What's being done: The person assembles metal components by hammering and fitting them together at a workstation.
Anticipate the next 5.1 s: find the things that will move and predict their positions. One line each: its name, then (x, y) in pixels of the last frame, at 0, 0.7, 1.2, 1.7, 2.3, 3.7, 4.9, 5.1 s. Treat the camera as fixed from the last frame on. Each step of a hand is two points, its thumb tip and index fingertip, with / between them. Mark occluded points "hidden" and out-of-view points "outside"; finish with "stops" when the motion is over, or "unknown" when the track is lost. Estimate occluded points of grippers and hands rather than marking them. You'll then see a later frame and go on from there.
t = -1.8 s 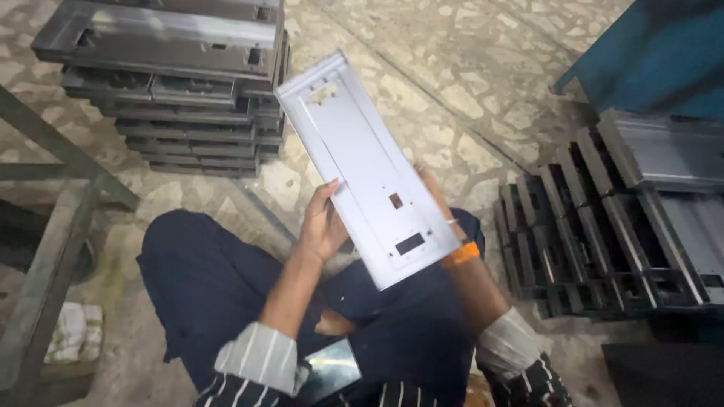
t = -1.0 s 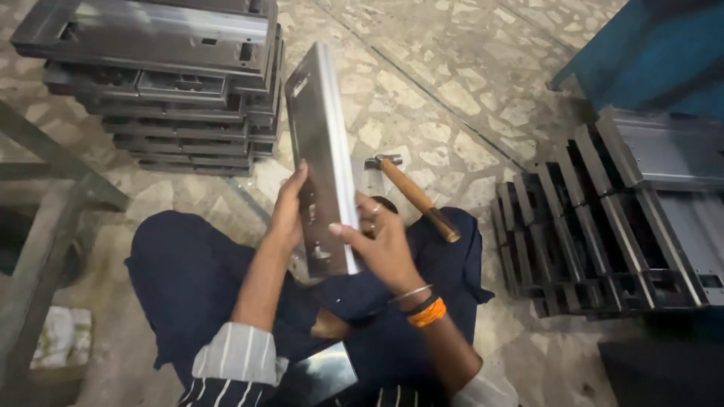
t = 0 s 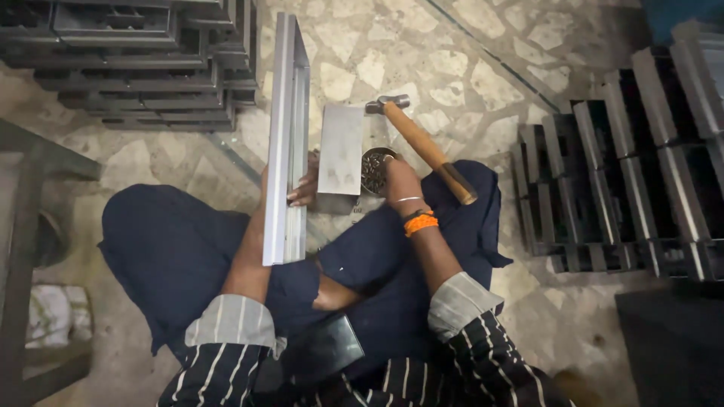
left hand: (285, 157)/(312, 162) (281, 159)/(309, 158) (277, 153)/(306, 156) (275, 151)/(306, 157) (269, 143)/(309, 157) (273, 148)/(308, 157) (273, 152)/(306, 152) (272, 147)/(304, 154)
right hand: (387, 182)/(386, 165) (367, 182)/(378, 157) (377, 168)/(375, 165) (371, 159)/(371, 152) (326, 182)/(319, 175) (345, 187)/(348, 163) (317, 193)/(363, 156) (313, 197)/(359, 159)

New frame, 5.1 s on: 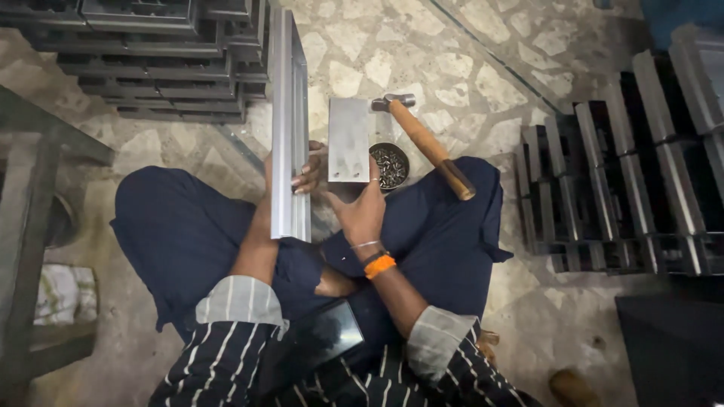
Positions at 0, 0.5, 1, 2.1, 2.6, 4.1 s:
silver sheet-metal panel with cutouts: (290, 127) (325, 94) (341, 89) (344, 92) (344, 93) (346, 103)
wooden-handled hammer: (428, 142) (428, 142) (428, 142) (428, 142) (428, 142) (439, 183)
left hand: (284, 140)/(317, 148) (312, 87)/(312, 82) (336, 100)/(325, 83) (339, 101)/(329, 83) (338, 101)/(330, 86) (340, 112)/(330, 95)
right hand: (325, 190)/(372, 154) (379, 198)/(371, 186) (365, 195)/(368, 191) (373, 191)/(373, 189) (373, 190)/(373, 186) (419, 181)/(426, 187)

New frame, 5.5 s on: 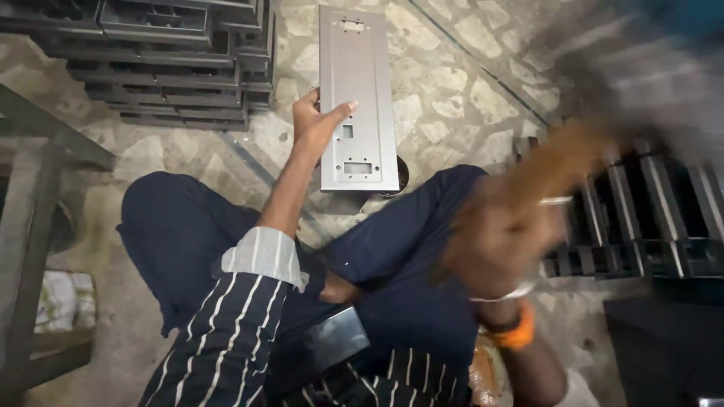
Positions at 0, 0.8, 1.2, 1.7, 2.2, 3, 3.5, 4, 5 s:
silver sheet-metal panel with cutouts: (356, 98) (357, 98) (361, 100) (355, 101) (349, 99) (301, 130) (298, 135) (298, 136) (306, 135)
wooden-handled hammer: (549, 170) (410, 180) (396, 201) (440, 161) (428, 163) (434, 158) stops
left hand: (353, 106)/(345, 92) (354, 105)/(348, 94) (357, 106)/(349, 94) (351, 106)/(343, 94) (346, 105)/(337, 96) (298, 171)/(332, 152) (300, 160)/(330, 155) (298, 162)/(331, 161) (305, 160)/(336, 161)
right hand: (484, 188)/(485, 181) (389, 194)/(410, 196) (390, 218)/(405, 216) (423, 154)/(433, 149) (398, 127)/(396, 133) (400, 165)/(396, 157) (383, 180)/(386, 164) (388, 172)/(390, 167) (362, 176)/(358, 160)

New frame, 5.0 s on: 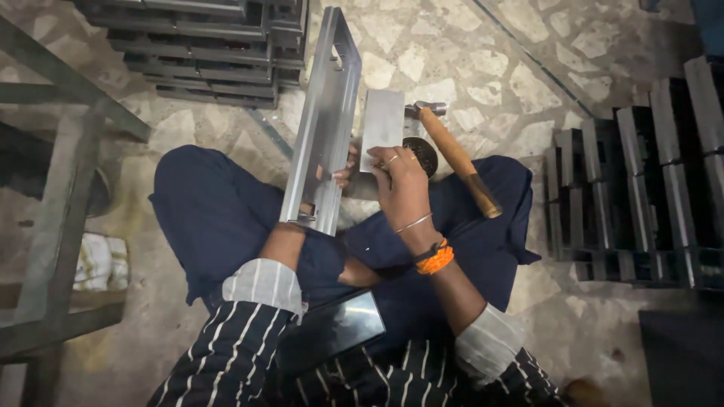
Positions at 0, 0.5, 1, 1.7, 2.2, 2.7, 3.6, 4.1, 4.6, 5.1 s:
silver sheet-metal panel with cutouts: (324, 122) (323, 122) (325, 123) (335, 115) (380, 93) (378, 92) (382, 95) (380, 98) stops
wooden-handled hammer: (456, 156) (456, 156) (456, 156) (456, 156) (456, 156) (456, 156) (456, 156) (456, 156) (451, 161) (484, 138)
left hand: (321, 148)/(352, 151) (320, 151)/(349, 152) (320, 151)/(351, 153) (316, 116)/(341, 129) (373, 100)/(367, 87) (373, 103)/(365, 88) (377, 103)/(368, 84) (375, 106)/(366, 88) (376, 110)/(368, 93) (373, 113)/(365, 96)
right hand: (376, 170)/(372, 153) (396, 180)/(400, 178) (388, 172)/(390, 159) (398, 189)/(396, 184) (401, 188)/(401, 183) (402, 186)/(401, 180) (401, 189)/(400, 181) (400, 191)/(398, 185) (434, 153)/(444, 134) (466, 142)/(471, 143)

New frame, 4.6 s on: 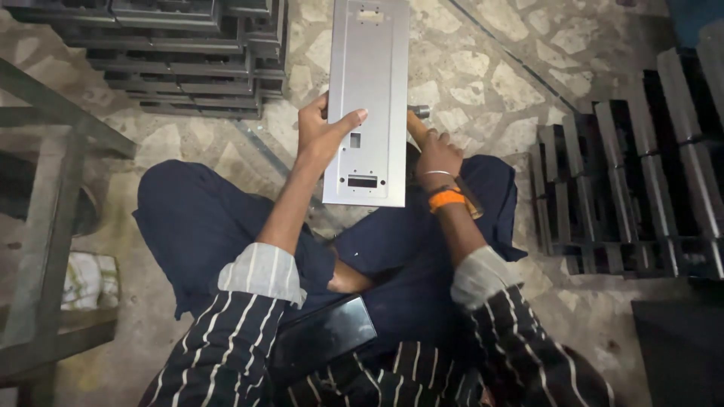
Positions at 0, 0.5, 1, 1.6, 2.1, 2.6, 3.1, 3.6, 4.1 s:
wooden-handled hammer: (441, 161) (471, 137) (447, 197) (430, 225) (431, 224) (430, 224) (439, 213) (427, 219) (431, 218)
right hand: (425, 154)/(434, 134) (453, 141)/(458, 141) (436, 212)/(440, 209) (422, 246)/(426, 238) (421, 246)/(427, 239) (421, 244)/(428, 236) (426, 236)/(435, 220) (419, 241)/(432, 231) (423, 238)/(433, 230)

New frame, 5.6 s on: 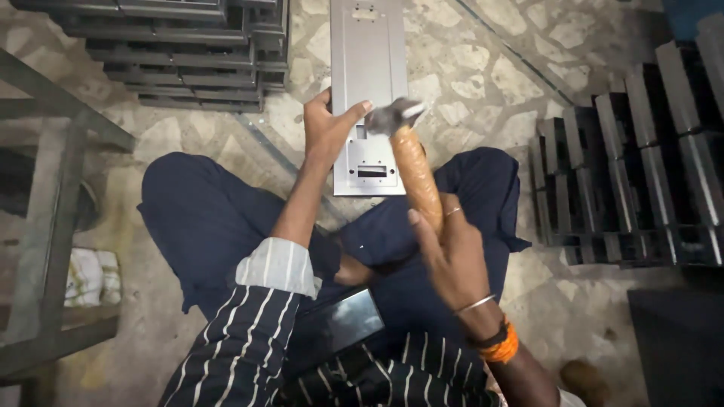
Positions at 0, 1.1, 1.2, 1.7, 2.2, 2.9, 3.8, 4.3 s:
silver sheet-metal panel with cutouts: (370, 95) (374, 94) (373, 94) (372, 93) (372, 94) (372, 95) (368, 94) (376, 79)
wooden-handled hammer: (422, 192) (479, 154) (556, 134) (520, 127) (461, 157) (596, 108) (435, 129) (458, 132)
left hand: (367, 106)/(358, 95) (369, 103)/(360, 91) (368, 103)/(360, 91) (368, 101)/(359, 91) (367, 102)/(361, 91) (367, 102)/(360, 95) (364, 100)/(354, 90) (351, 82)/(353, 84)
right hand: (413, 216)/(425, 205) (467, 186)/(475, 174) (501, 171)/(517, 169) (488, 165)/(502, 164) (448, 185)/(458, 183) (514, 145)/(519, 137) (426, 118)/(430, 113) (409, 115)/(406, 125)

